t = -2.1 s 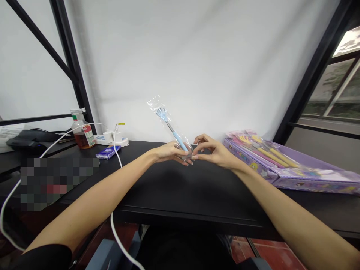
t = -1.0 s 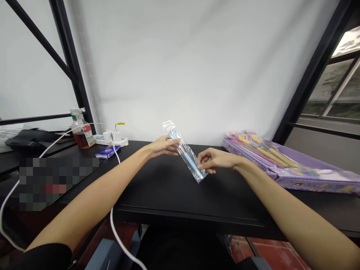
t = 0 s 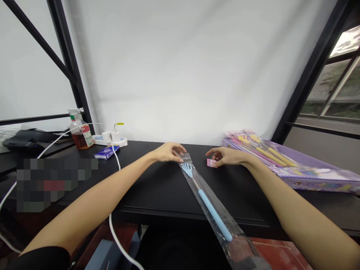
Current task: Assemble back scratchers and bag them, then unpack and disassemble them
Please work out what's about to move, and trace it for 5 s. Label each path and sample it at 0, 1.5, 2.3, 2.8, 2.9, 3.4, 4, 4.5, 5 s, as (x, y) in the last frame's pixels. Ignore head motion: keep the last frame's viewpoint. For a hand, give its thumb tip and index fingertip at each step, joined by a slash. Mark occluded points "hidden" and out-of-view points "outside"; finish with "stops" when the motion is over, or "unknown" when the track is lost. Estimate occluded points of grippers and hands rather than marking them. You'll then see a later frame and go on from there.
pink label card: (212, 163) (199, 150) (191, 149) (191, 149) (191, 149) (191, 153) (191, 157) (190, 157) (188, 158)
left hand: (183, 162)/(186, 153) (184, 152)/(188, 152) (189, 158)/(192, 147) (190, 157)/(191, 147) (190, 157)/(191, 148) (191, 157)/(191, 148) (191, 157)/(191, 147) (191, 156)/(191, 147) (188, 156)/(188, 149)
right hand: (215, 167)/(205, 157) (199, 154)/(198, 148) (200, 147)/(196, 147) (200, 148)/(195, 148) (200, 148)/(195, 148) (198, 151)/(192, 151) (196, 154)/(190, 153) (196, 154)/(189, 153) (197, 158)/(201, 155)

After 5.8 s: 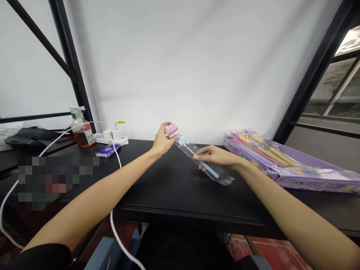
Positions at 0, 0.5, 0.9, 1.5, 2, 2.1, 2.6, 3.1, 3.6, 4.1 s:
blue back scratcher claw with metal shaft: (187, 148) (187, 138) (212, 133) (257, 141) stops
light blue handle: (209, 168) (210, 155) (233, 139) hidden hidden hidden (285, 156) stops
clear plastic sleeve: (198, 157) (197, 145) (221, 135) (265, 145) (267, 146) (268, 146) stops
pink label card: (171, 130) (170, 124) (196, 123) (247, 130) hidden hidden hidden hidden hidden hidden
left hand: (179, 138)/(174, 126) (183, 136)/(159, 121) (196, 142)/(189, 126) (252, 165)/(264, 150) (228, 162)/(243, 151) (215, 161)/(227, 153) (171, 154)/(175, 150) (176, 155)/(177, 151) (176, 156)/(177, 151) (179, 156)/(182, 153)
right hand: (193, 157)/(198, 162) (199, 151)/(201, 153) (227, 138)/(226, 131) (273, 149)/(269, 147) (257, 136)/(253, 139) (241, 134)/(238, 137) (199, 152)/(199, 154) (198, 158)/(198, 159) stops

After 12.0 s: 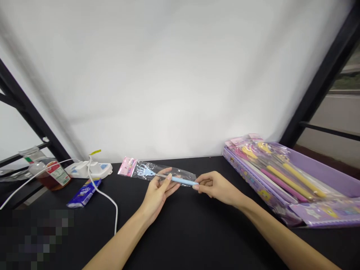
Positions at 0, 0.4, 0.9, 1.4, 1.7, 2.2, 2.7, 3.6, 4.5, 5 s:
blue back scratcher claw with metal shaft: (156, 175) (166, 176) (199, 160) (202, 155) (205, 153) (194, 164) (196, 166) (221, 156) (208, 171) (231, 167)
light blue handle: (184, 181) (193, 185) (226, 186) (212, 183) (216, 175) (211, 180) (213, 180) (235, 168) (182, 183) (154, 176)
clear plastic sleeve: (164, 174) (172, 179) (154, 183) (172, 236) (165, 235) (165, 237) (180, 223) (247, 207) (238, 206) (238, 206)
pink label card: (128, 167) (135, 156) (126, 160) (196, 174) (192, 182) (192, 185) (200, 187) stops
left hand: (172, 173)/(171, 168) (160, 168)/(158, 166) (140, 167)/(138, 164) (195, 191)/(194, 191) (193, 192)/(192, 184) (189, 192)/(190, 179) (173, 178)/(170, 170) (206, 192)/(209, 184) (182, 185)/(181, 191) (160, 169)/(155, 183)
right hand: (194, 187)/(194, 190) (201, 191)/(204, 194) (214, 181)/(211, 179) (192, 178)/(198, 179) (199, 173)/(199, 171) (196, 181)/(195, 181) (205, 184)/(213, 188) (236, 176)/(232, 172) (204, 159)/(208, 172) (243, 144)/(247, 153)

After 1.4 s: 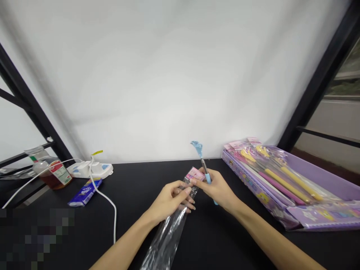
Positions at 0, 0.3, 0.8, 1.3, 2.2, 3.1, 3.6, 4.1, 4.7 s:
blue back scratcher claw with metal shaft: (201, 156) (203, 155) (193, 165) (195, 167) (220, 158) (206, 172) (228, 168) (172, 188) (179, 200)
light blue handle: (210, 183) (214, 175) (209, 180) (211, 181) (233, 170) (181, 183) (154, 176) (145, 192) (146, 192)
clear plastic sleeve: (170, 234) (163, 233) (163, 235) (178, 221) (245, 208) (233, 204) stops
pink label card: (195, 175) (191, 183) (191, 186) (199, 189) stops
left hand: (193, 191)/(193, 191) (191, 192)/(191, 185) (188, 192)/(189, 180) (172, 179)/(169, 171) (204, 193)/(208, 185) (181, 186)/(180, 191) (159, 170)/(154, 183) (152, 185)/(146, 188) (201, 182)/(195, 185)
right hand: (191, 178)/(196, 180) (198, 175)/(198, 172) (194, 182)/(194, 182) (204, 186)/(212, 190) (234, 178)/(231, 174) (202, 161)/(206, 173) (240, 147)/(244, 155) (166, 171)/(174, 177) (230, 156)/(228, 156)

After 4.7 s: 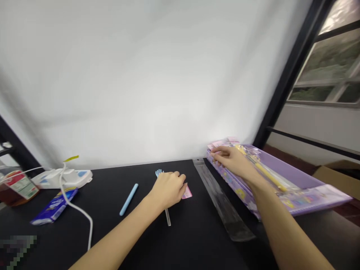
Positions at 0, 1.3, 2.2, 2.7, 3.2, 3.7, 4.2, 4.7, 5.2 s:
yellow back scratcher: hidden (158, 172) (176, 177) (184, 163) (186, 165) (183, 170) (184, 172) (188, 162) (184, 173)
clear plastic sleeve: hidden (151, 167) (131, 165) (189, 225) (178, 228) (181, 231) (162, 235) (154, 237) (165, 223)
pink label card: hidden (124, 149) (96, 159) (173, 178) (172, 174) (173, 178) (177, 186) (180, 178) (183, 188)
left hand: (185, 183)/(180, 186) (162, 169)/(155, 168) (133, 163)/(133, 163) (174, 176)/(171, 175) (176, 178)/(174, 181) (176, 182)/(178, 188) (176, 185)/(169, 197) (175, 186)/(170, 197) (158, 170)/(158, 175)
right hand: (212, 156)/(210, 156) (179, 187)/(178, 192) (184, 183)/(183, 187) (175, 175)/(178, 175) (173, 181)/(183, 172) (178, 177)/(173, 170) (183, 178)/(182, 181) (183, 172)/(187, 177) (186, 184)/(194, 187)

